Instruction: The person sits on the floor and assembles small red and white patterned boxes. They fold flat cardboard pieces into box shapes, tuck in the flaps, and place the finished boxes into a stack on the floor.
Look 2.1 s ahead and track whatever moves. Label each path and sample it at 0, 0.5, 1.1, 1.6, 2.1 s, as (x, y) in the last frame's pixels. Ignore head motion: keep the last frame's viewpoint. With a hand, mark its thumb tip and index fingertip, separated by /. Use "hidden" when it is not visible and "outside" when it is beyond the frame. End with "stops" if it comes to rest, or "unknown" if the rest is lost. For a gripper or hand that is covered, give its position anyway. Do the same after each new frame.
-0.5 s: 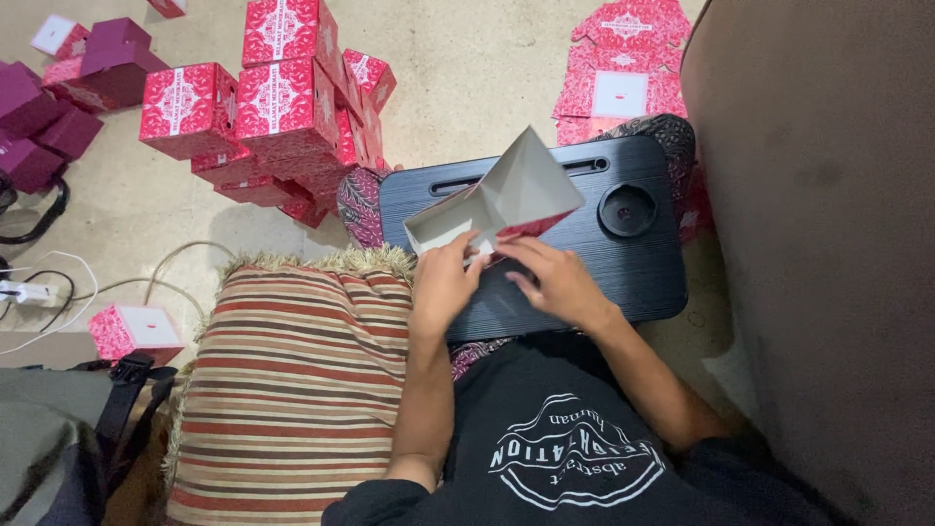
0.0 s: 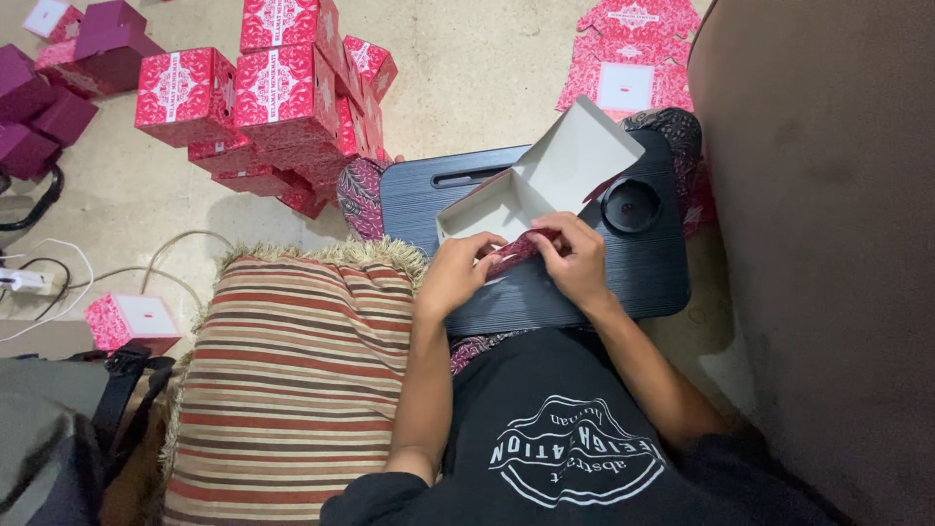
left hand: (498, 258)/(509, 244) (508, 258)/(514, 249) (509, 259)/(521, 236) (518, 261)/(524, 233) (534, 273)/(529, 242)
right hand: (529, 234)/(531, 227) (535, 226)/(527, 224) (540, 227)/(540, 227) (515, 253)/(514, 237) (535, 236)/(521, 216)

